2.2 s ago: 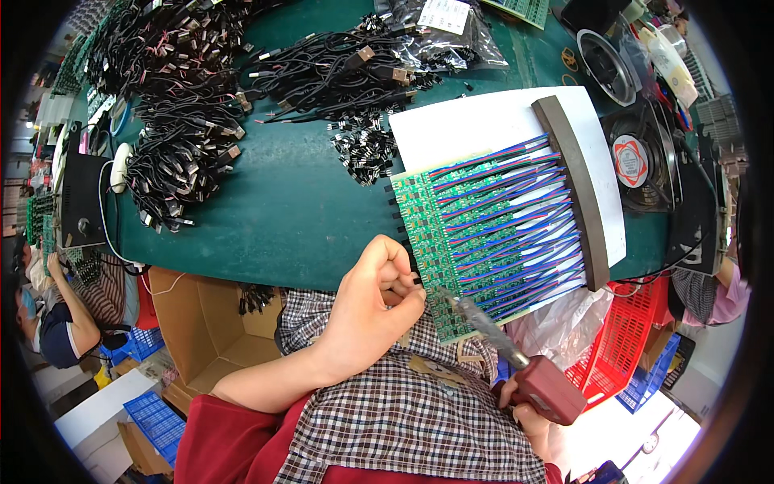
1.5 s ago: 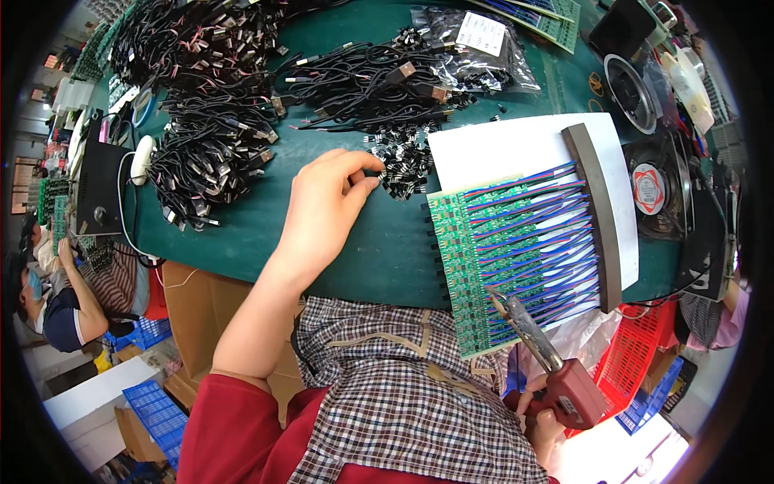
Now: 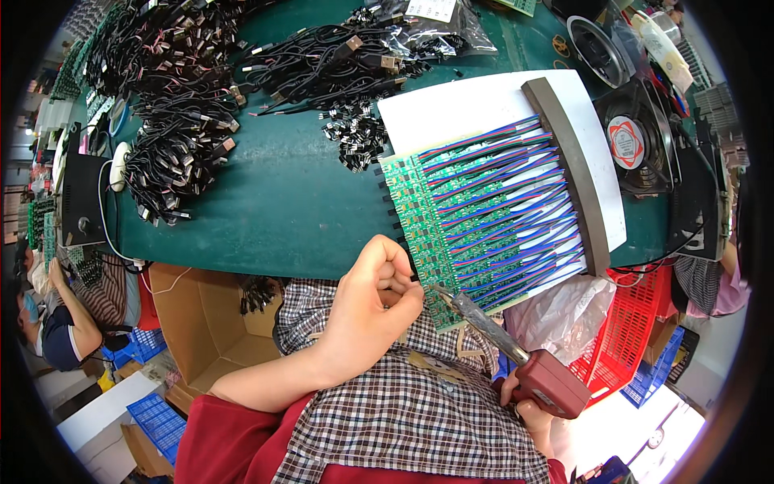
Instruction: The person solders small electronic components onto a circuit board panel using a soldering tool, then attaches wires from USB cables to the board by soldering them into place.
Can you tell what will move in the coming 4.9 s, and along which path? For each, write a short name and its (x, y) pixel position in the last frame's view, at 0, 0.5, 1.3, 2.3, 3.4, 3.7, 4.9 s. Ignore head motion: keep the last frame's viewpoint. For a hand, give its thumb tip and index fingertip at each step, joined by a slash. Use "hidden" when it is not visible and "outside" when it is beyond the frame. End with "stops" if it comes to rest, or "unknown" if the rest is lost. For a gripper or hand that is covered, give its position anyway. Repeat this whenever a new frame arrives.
red soldering gun: (541, 375) (536, 374) (547, 372) (550, 374) (537, 377) (537, 379) (563, 367)
small black electronic component: hidden hidden hidden (424, 312) (424, 299) (423, 299) (423, 292)
left hand: (420, 290)/(404, 273) (418, 290)/(403, 275) (420, 290)/(408, 276) (415, 315)/(417, 305) (417, 303)/(409, 293) (418, 301)/(408, 293) (356, 203)/(347, 186)
right hand: (512, 407)/(511, 373) (507, 409)/(511, 364) (518, 405)/(516, 372) (525, 409)/(521, 373) (507, 414)/(512, 370) (507, 412)/(515, 370) (548, 403)/(530, 368)

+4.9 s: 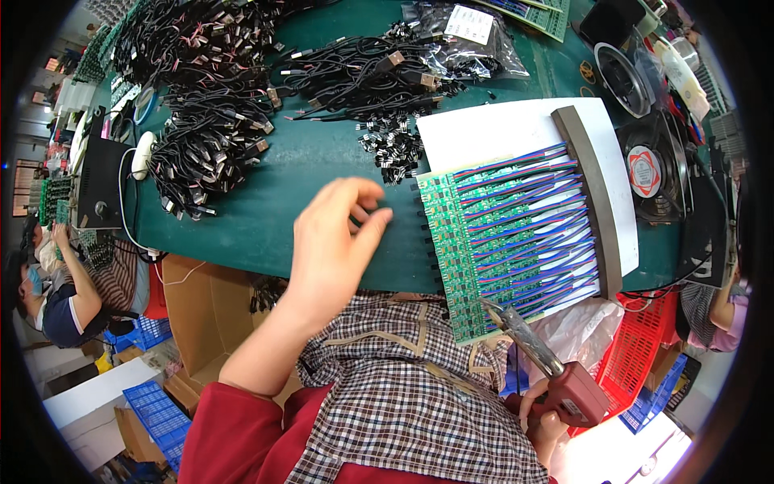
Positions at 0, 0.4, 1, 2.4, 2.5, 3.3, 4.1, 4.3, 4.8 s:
red soldering gun: (570, 385) (568, 386) (562, 394) (544, 396) (544, 396) (545, 399) (568, 386) (566, 389) (564, 391)
small black electronic component: hidden (399, 176) (439, 337) (447, 319) (447, 319) (447, 320) stops
left hand: (384, 214)/(377, 197) (384, 182)/(390, 169) (427, 331)/(433, 325) (439, 321)/(429, 313) (439, 321)/(429, 313) (442, 320)/(431, 312) (380, 167)/(367, 167) (375, 169)/(365, 166) (398, 302)/(395, 297)
right hand: (553, 419)/(537, 385) (543, 424)/(541, 377) (536, 431)/(533, 385) (520, 427)/(517, 394) (520, 427)/(516, 395) (521, 428)/(521, 394) (543, 422)/(541, 378) stops

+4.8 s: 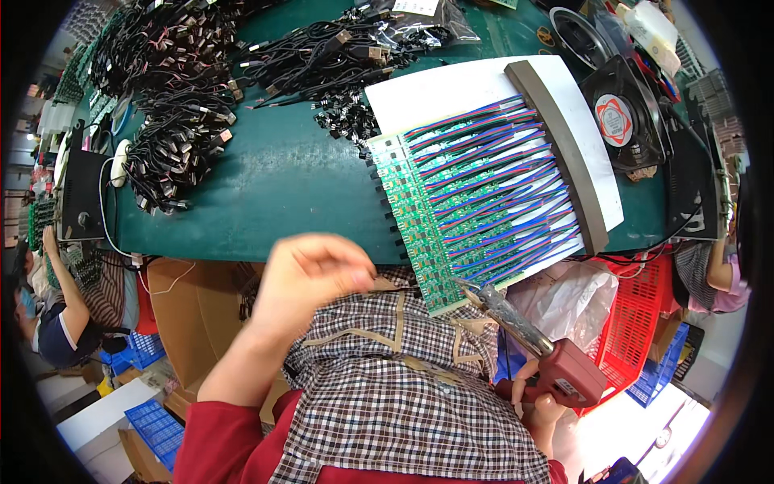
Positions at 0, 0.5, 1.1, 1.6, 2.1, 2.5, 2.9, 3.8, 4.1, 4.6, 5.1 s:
red soldering gun: (562, 364) (559, 368) (547, 375) (543, 379) (546, 378) (560, 373) (668, 376) (702, 290) (706, 251) (679, 250) (677, 262)
small black electronic component: (373, 276) (423, 317) (424, 305) (424, 306) (422, 305) (427, 298) (403, 306) hidden hidden hidden hidden
left hand: (366, 274)/(362, 269) (419, 307)/(402, 287) (422, 305)/(409, 290) (421, 304)/(409, 291) (414, 307)/(403, 295) (421, 302)/(410, 287) (401, 307)/(389, 289) outside (475, 433)/(471, 396) (289, 108)/(294, 84) (269, 103)/(276, 89)
right hand: (540, 405)/(533, 354) (542, 408)/(525, 365) (523, 411)/(517, 377) (516, 409)/(514, 378) (520, 414)/(514, 379) (536, 409)/(527, 373) (643, 395)/(658, 340) (680, 315)/(686, 280) (666, 266)/(667, 236) (659, 275)/(664, 250) (656, 285)/(663, 258)

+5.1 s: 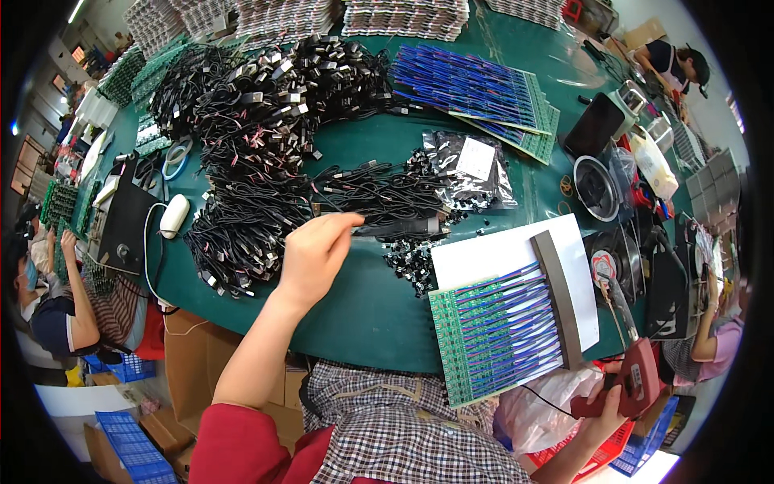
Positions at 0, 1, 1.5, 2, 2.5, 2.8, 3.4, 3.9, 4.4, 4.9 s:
red soldering gun: (636, 367) (567, 378) (547, 377) (534, 379) (528, 387) (523, 390) (526, 394) (531, 385) stops
black USB cable: (387, 230) (385, 305) (356, 328) (357, 332) (356, 331) (357, 330) (356, 331) (357, 330) (357, 326) (351, 320)
left hand: (347, 233)/(356, 224) (412, 297)/(414, 290) (429, 306)/(427, 301) stops
right hand: (616, 385)/(627, 364) (545, 407)/(550, 373) (517, 410)/(525, 372) (511, 404)/(511, 373) (491, 420)/(509, 378) (489, 418)/(507, 378) (485, 422)/(500, 388) (503, 413)/(508, 380) (502, 415)/(504, 386) (511, 410)/(505, 382)

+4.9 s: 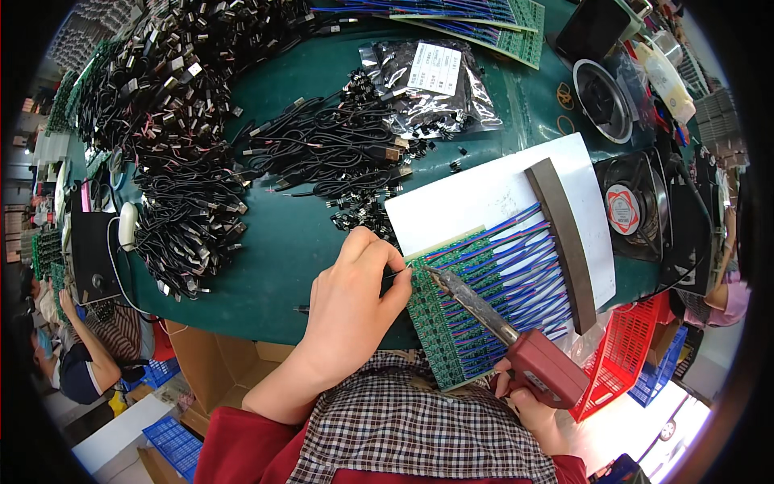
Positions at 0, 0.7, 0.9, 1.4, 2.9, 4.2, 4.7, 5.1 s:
red soldering gun: (537, 358) (532, 361) (529, 360) (550, 355) (558, 358) (527, 366) (535, 366) (523, 365)
black USB cable: hidden hidden hidden hidden (302, 286) (397, 277) stops
left hand: (401, 275)/(392, 271) (402, 273)/(390, 270) (401, 273)/(391, 269) (405, 274)/(393, 266) (399, 282)/(399, 273) (392, 292)/(406, 280) stops
right hand: (509, 395)/(506, 349) (489, 395)/(506, 356) (488, 393)/(500, 359) (507, 393)/(519, 349) (523, 396)/(532, 351) (485, 398)/(493, 370) (488, 397)/(497, 369) (483, 398)/(497, 362)

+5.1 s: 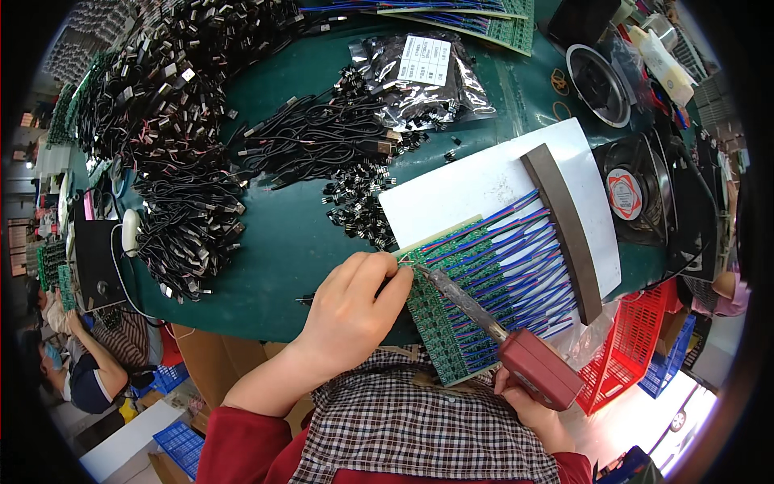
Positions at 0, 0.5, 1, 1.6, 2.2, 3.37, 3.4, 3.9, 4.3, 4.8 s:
red soldering gun: (528, 358) (542, 353) (546, 354) (528, 358) (556, 350) (552, 349) (553, 350) (551, 351) (544, 355) (545, 354)
black USB cable: (392, 273) (394, 277) (397, 280) (395, 285) hidden (332, 316) (332, 316) hidden hidden hidden
black USB cable: hidden hidden hidden hidden hidden (205, 177) (193, 179) (304, 261) (313, 268) (315, 271)
right hand: (488, 393)/(501, 356) (494, 388)/(508, 345) (511, 390)/(518, 340) (490, 391)/(498, 362) (519, 387)/(531, 344) (519, 388)/(527, 349) (519, 388)/(527, 349) (515, 391)/(528, 343) (514, 390)/(515, 350) (514, 393)/(520, 342)

